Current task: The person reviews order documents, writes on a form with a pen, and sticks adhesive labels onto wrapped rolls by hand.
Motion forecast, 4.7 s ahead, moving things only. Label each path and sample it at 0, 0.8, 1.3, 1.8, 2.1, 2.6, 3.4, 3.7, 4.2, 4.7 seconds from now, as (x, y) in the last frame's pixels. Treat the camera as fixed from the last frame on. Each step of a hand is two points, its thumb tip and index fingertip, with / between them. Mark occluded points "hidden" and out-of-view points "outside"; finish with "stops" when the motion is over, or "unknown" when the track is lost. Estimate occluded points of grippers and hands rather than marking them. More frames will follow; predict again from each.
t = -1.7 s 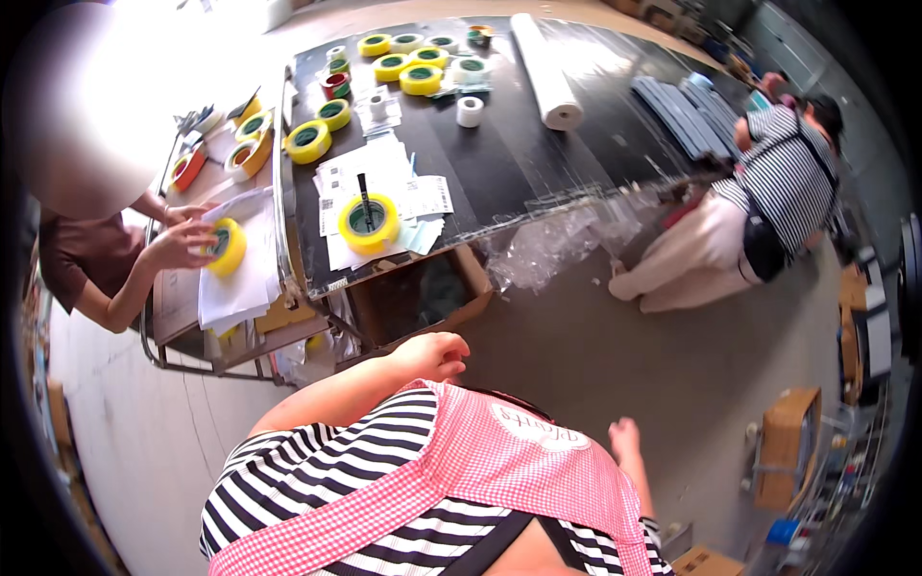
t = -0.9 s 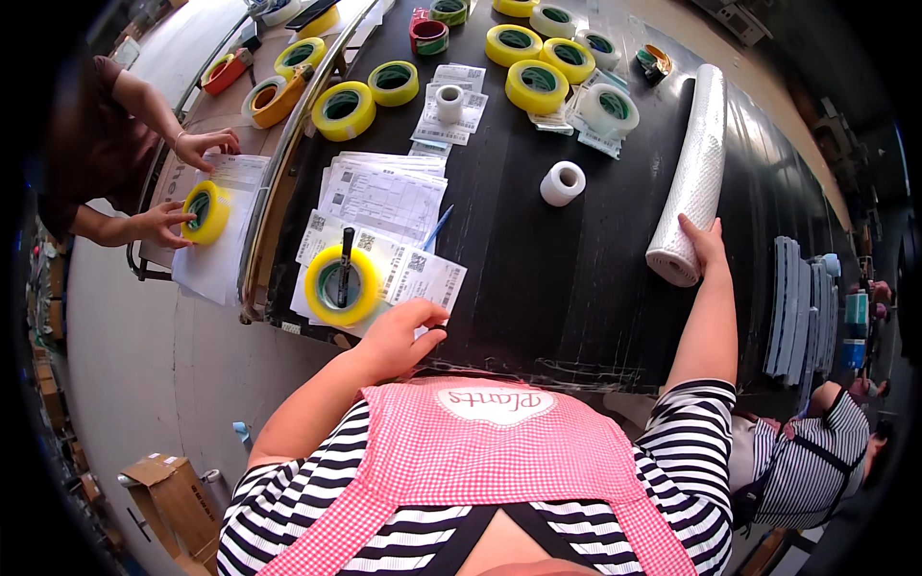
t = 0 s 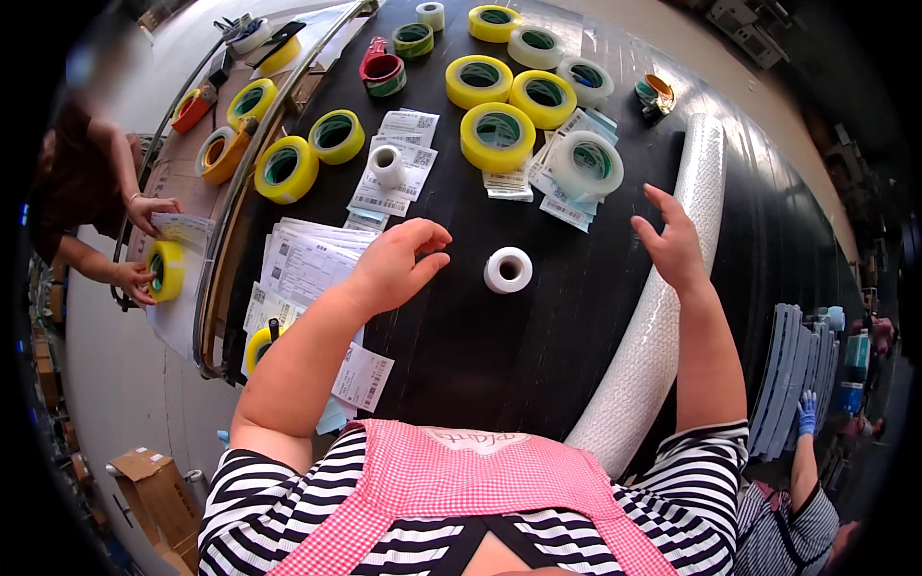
clear tape roll: (586, 164) (627, 158) (629, 159) (635, 159) (639, 161) (621, 156) (604, 170) stops
small bunch of shipping labels: hidden (576, 166) (578, 169) (586, 169) (581, 154) (547, 122) (519, 156) (533, 348) (551, 360) (523, 442)
left hand: (443, 261)/(443, 243) (558, 175)/(551, 165) (564, 181)/(555, 166) (564, 178)/(571, 124) (570, 162)/(563, 155) (540, 135)/(533, 133) (497, 177)/(493, 154) (516, 361)/(521, 335) (531, 374)/(549, 346) (504, 457)/(508, 429)
right hand: (639, 220)/(650, 189) (632, 176)/(629, 159) (633, 172)/(630, 157) (639, 172)/(636, 157) (643, 172)/(639, 157) (627, 188)/(627, 161) (698, 282)/(716, 245) (641, 461)/(656, 449) (590, 493)/(615, 484) (547, 474)/(556, 442)

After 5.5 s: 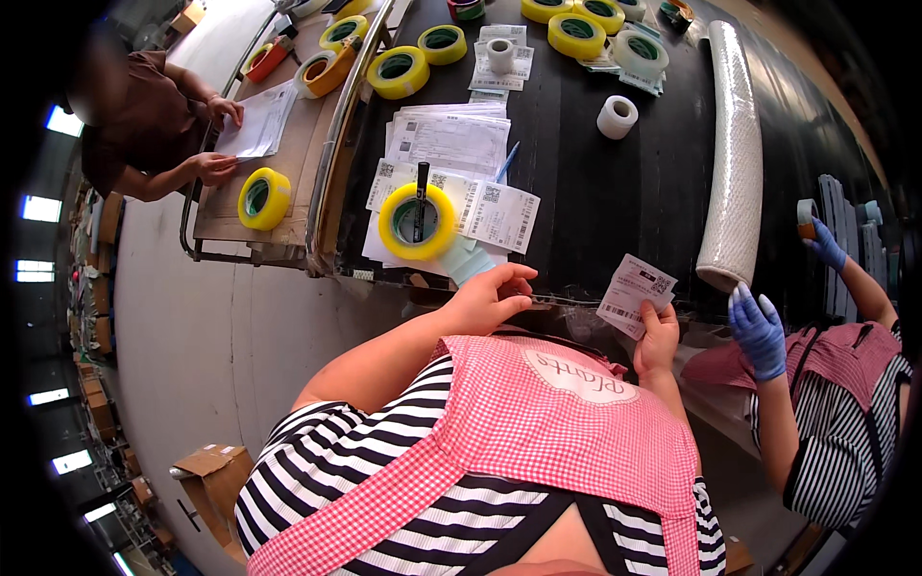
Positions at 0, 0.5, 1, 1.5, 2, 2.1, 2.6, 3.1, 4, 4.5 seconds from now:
small bunch of shipping labels: (637, 295) (608, 308) (586, 317) (565, 316) (560, 322) (559, 321) (553, 319) (548, 319) (436, 269) (422, 284)
left hand: (527, 304)/(534, 277) (449, 275)/(452, 260) (430, 265)/(432, 253) (445, 152)/(461, 155) (461, 159)/(483, 163) (461, 158)/(483, 164) (465, 156)/(484, 163) (467, 148)/(487, 147) (475, 183)/(486, 148) (476, 188)/(482, 153)
right hand: (646, 302)/(648, 294) (616, 319)/(618, 309) (595, 327)/(599, 316) (579, 325)/(578, 316) (571, 331)/(572, 321) (572, 332)/(572, 322) (564, 326)/(564, 314) (559, 327)/(559, 316) (456, 272)/(448, 258) (440, 289)/(442, 291)

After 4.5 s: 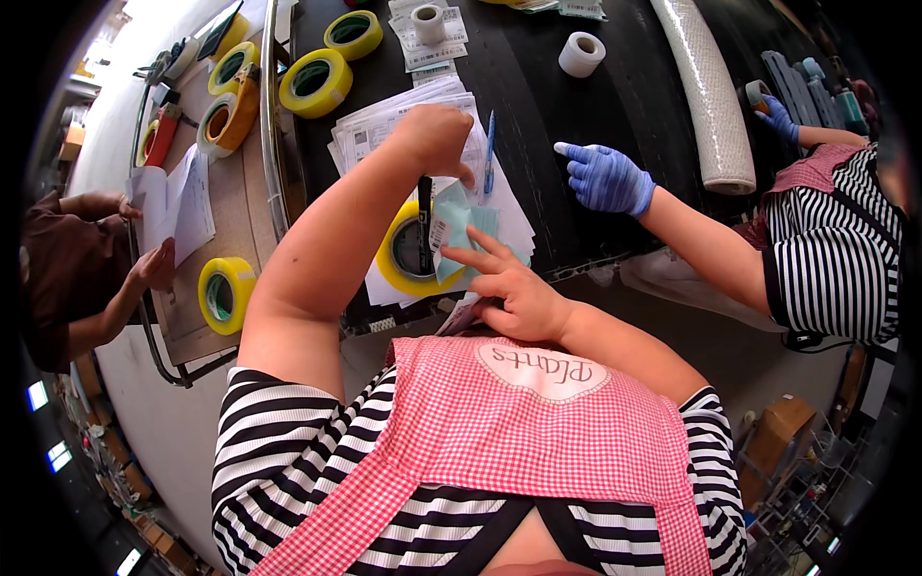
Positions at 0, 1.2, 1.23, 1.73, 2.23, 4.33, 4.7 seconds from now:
small bunch of shipping labels: (462, 312) (534, 270) stops
long strip of shipping labels: (447, 223) (461, 205) stops
left hand: (465, 181)/(454, 139) (388, 231)/(365, 237) (388, 231)/(366, 237) (390, 239)/(369, 244) (390, 239)/(370, 244) unknown
right hand: (486, 309)/(488, 310) (551, 274)/(541, 257) stops

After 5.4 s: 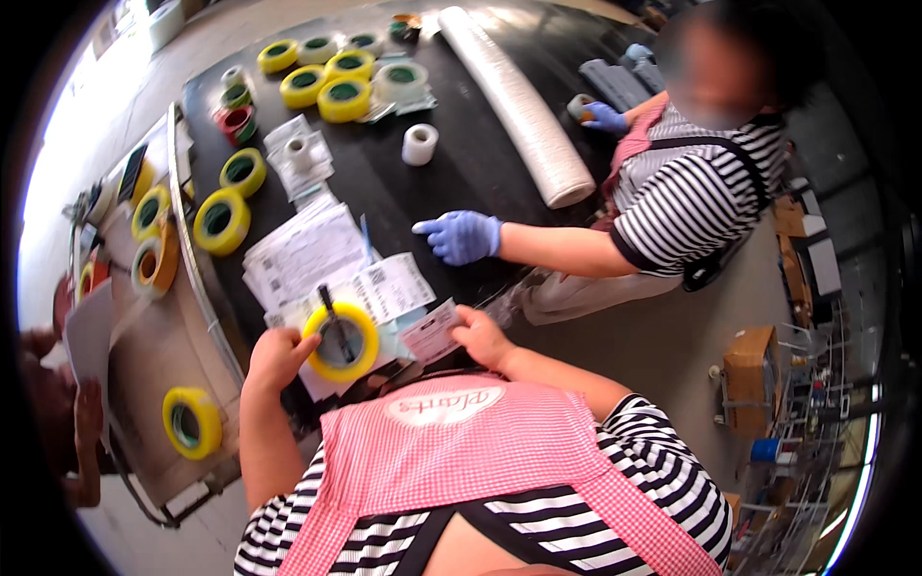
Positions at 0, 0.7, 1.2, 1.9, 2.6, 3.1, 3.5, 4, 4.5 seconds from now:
small bunch of shipping labels: (432, 333) (437, 334) (431, 328) (434, 329) (433, 332) (433, 321) (442, 320) (454, 328) (456, 327)
left hand: (315, 342)/(300, 353) (322, 341)/(302, 354) (318, 355)/(302, 356) (320, 354)/(302, 357) (330, 257)/(353, 255) (325, 278)/(339, 283) (316, 272)/(330, 278) (324, 270)/(344, 260) (321, 262)/(343, 251)
right hand: (448, 333)/(436, 323) (453, 333)/(441, 324) (448, 325)/(437, 316) (450, 327)/(439, 319) (450, 329)/(437, 319) (449, 324)/(438, 312) (460, 326)/(449, 310) (472, 328)/(461, 312) (475, 327)/(462, 311)

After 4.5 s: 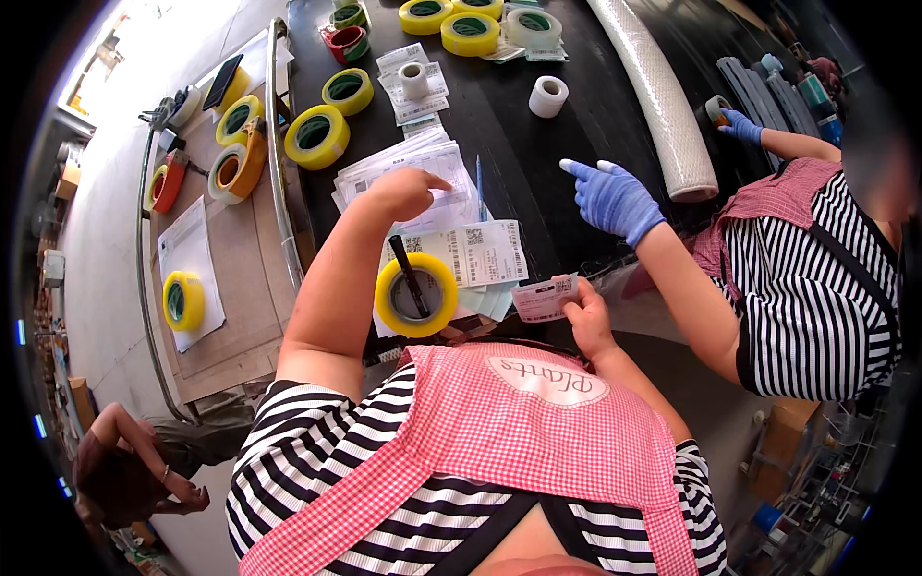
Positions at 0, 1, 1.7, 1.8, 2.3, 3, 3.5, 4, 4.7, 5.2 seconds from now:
small bunch of shipping labels: (546, 298) (543, 301) (544, 300) (543, 301) (538, 282) (567, 253) (623, 226) (641, 212) (568, 167) (527, 132)
left hand: (419, 196)/(446, 189) (359, 236)/(373, 234) (383, 247)/(379, 237) (381, 247)/(379, 238) (382, 242)/(381, 235) (387, 191)/(387, 179) (602, 233)/(593, 225) (620, 234)/(614, 219) (541, 181)/(518, 153) (513, 144)/(506, 136)
right hand: (565, 303)/(557, 283) (564, 303)/(555, 284) (564, 304)/(556, 286) (565, 304)/(555, 284) (554, 283)/(545, 271) (586, 259)/(592, 239) (635, 231)/(639, 211) (640, 216)/(638, 199) (610, 156)/(608, 128) (550, 96)/(546, 84)

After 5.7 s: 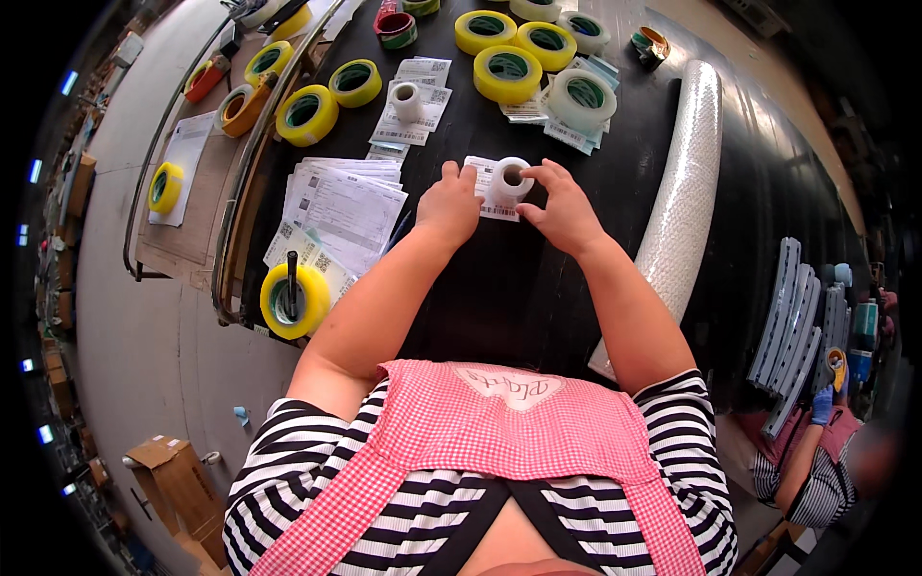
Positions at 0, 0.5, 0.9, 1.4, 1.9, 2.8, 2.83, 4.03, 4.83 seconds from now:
long white plastic-wrapped roll: (683, 204) (689, 231) (713, 336) (700, 338) (688, 303) (727, 443) (727, 443) hidden hidden
left hand: (478, 199)/(466, 179) (512, 333)/(509, 315) (528, 367)/(532, 351) (607, 388)/(616, 328) (609, 412)/(616, 324) (651, 482)/(688, 472) (649, 488)/(684, 484) (690, 556)/(694, 554) (719, 534)/(725, 529)
right hand: (528, 205)/(533, 178) (663, 291)/(689, 278) (697, 399)/(659, 369) (667, 388)/(637, 364) (660, 363)/(644, 344) (610, 498)/(612, 487) (612, 507)/(614, 498) (623, 558)/(619, 553) (688, 544)/(686, 540)

